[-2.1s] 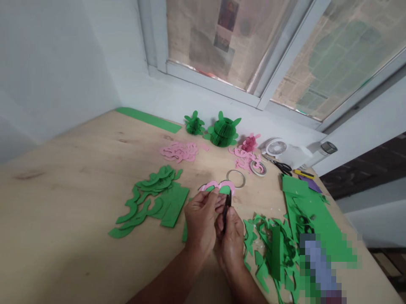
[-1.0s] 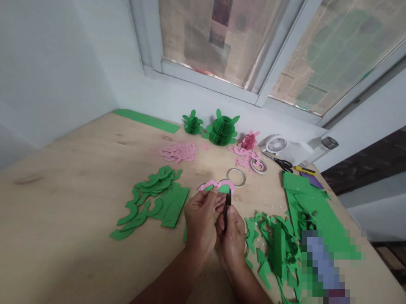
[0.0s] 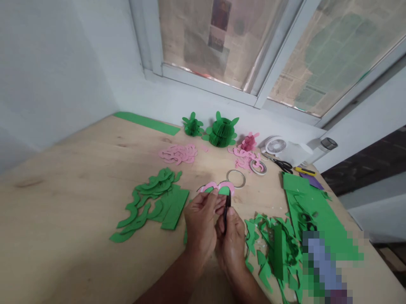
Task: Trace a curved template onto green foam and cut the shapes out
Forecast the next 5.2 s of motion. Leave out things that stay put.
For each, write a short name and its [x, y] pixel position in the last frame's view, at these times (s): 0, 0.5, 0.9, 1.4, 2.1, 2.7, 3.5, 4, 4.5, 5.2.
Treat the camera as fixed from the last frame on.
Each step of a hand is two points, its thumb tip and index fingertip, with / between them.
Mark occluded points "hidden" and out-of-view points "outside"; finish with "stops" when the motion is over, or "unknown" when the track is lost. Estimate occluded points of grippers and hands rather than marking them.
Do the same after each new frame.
pink curved template with green foam piece: [218, 187] [218, 188] [218, 187] [217, 187] [217, 188] [218, 188] [217, 188] [216, 188] [208, 185] [225, 186]
thread snips with blue handles: [226, 210] [227, 211] [227, 209] [227, 208] [228, 208] [228, 208] [228, 206] [227, 205] [224, 206] [244, 208]
left hand: [220, 191]/[218, 199] [221, 191]/[218, 199] [220, 191]/[218, 198] [219, 190]/[216, 197] [220, 190]/[217, 196] [220, 190]/[216, 196] [219, 188]/[218, 195] [218, 189]/[216, 196] [211, 185]/[208, 192] [227, 191]/[222, 192]
right hand: [231, 209]/[222, 226] [231, 210]/[222, 229] [231, 208]/[224, 226] [231, 207]/[225, 224] [231, 207]/[225, 226] [231, 207]/[225, 224] [231, 206]/[220, 217] [230, 206]/[219, 218] [227, 211]/[215, 219] [244, 215]/[231, 216]

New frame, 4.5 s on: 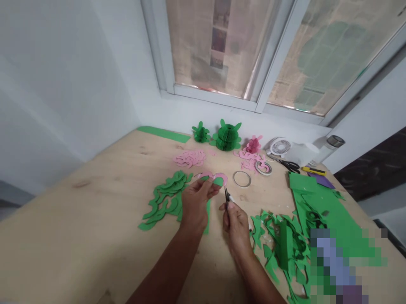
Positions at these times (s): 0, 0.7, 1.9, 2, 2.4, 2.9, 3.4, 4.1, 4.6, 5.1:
pink curved template with green foam piece: [212, 179] [226, 180] [240, 195] [239, 194] [240, 194] [239, 194] [238, 195] [240, 197] [240, 196] [242, 202]
thread snips with blue handles: [227, 198] [246, 200] [262, 202] [261, 201] [260, 200] [256, 203] [254, 204] [255, 204] [256, 204] [260, 208]
left hand: [214, 179]/[212, 185] [228, 184]/[224, 185] [243, 197]/[240, 200] [242, 197]/[239, 200] [242, 198]/[239, 201] [241, 198]/[237, 201] [239, 197]/[236, 200] [243, 199]/[239, 205] [243, 199]/[240, 206] [245, 207]/[242, 212]
right hand: [230, 202]/[220, 210] [245, 205]/[234, 208] [253, 198]/[249, 203] [250, 198]/[248, 203] [249, 198]/[248, 205] [245, 200]/[245, 207] [242, 201]/[243, 207] [242, 200]/[242, 211] [241, 201]/[243, 211] [244, 206]/[247, 217]

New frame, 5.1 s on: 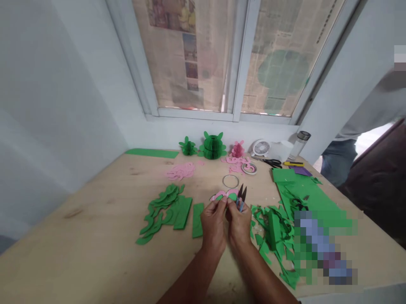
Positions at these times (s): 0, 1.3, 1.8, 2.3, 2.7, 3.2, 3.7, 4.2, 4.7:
pink curved template with green foam piece: [226, 196] [216, 237] [206, 237] [209, 237] [213, 238] [216, 237] [214, 236] [222, 250] [222, 249]
thread snips with blue handles: [242, 198] [230, 236] [234, 235] [224, 257] [226, 255] [227, 256] [232, 254] [252, 232] [252, 230]
left hand: [228, 199]/[227, 205] [216, 239]/[216, 241] [210, 233]/[206, 239] [212, 230]/[210, 235] [218, 231]/[216, 233] [217, 228]/[216, 235] [217, 229]/[215, 235] [223, 244]/[221, 250] [223, 240]/[223, 250]
right hand: [228, 199]/[233, 209] [214, 243]/[223, 255] [219, 243]/[221, 246] [228, 254]/[215, 272] [228, 251]/[218, 269] [230, 253]/[220, 272] [236, 254]/[226, 269] [236, 238]/[237, 244] [239, 235]/[239, 246]

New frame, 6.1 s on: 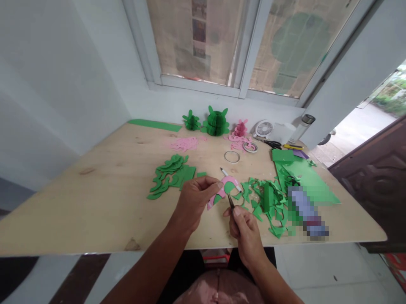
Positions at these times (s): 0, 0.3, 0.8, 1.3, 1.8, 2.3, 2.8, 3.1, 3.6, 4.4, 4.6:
pink curved template with green foam piece: [223, 190] [226, 190] [227, 189] [226, 188] [225, 186] [226, 184] [228, 183] [228, 183] [239, 198] [236, 230] [235, 234]
thread snips with blue handles: [232, 205] [232, 204] [233, 203] [231, 200] [230, 198] [231, 196] [232, 194] [232, 195] [240, 207] [237, 230] [238, 233]
left hand: [226, 185]/[224, 188] [230, 186]/[226, 189] [231, 186]/[227, 189] [229, 185]/[226, 187] [228, 183]/[225, 186] [229, 181]/[226, 183] [229, 181]/[226, 181] [229, 180]/[227, 181] [239, 194]/[236, 195] [237, 224]/[232, 224] [237, 228]/[233, 228]
right hand: [235, 210]/[226, 221] [235, 208]/[227, 221] [236, 207]/[227, 219] [233, 205]/[226, 218] [232, 203]/[224, 216] [232, 200]/[223, 213] [233, 198]/[225, 211] [234, 198]/[225, 211] [244, 214]/[233, 228] [241, 240]/[227, 250] [241, 244]/[227, 253]

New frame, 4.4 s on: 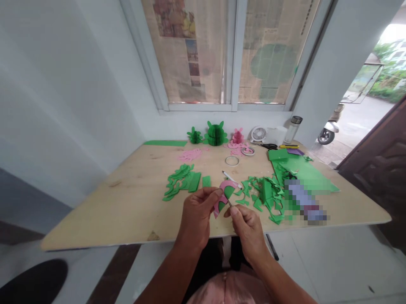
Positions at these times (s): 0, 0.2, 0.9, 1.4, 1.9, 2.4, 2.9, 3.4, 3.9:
right hand: [231, 208]/[224, 221] [231, 210]/[224, 223] [229, 208]/[222, 221] [228, 210]/[225, 224] [227, 210]/[223, 224] [228, 209]/[223, 222] [227, 206]/[224, 221] [225, 203]/[225, 220] [224, 202]/[224, 219]

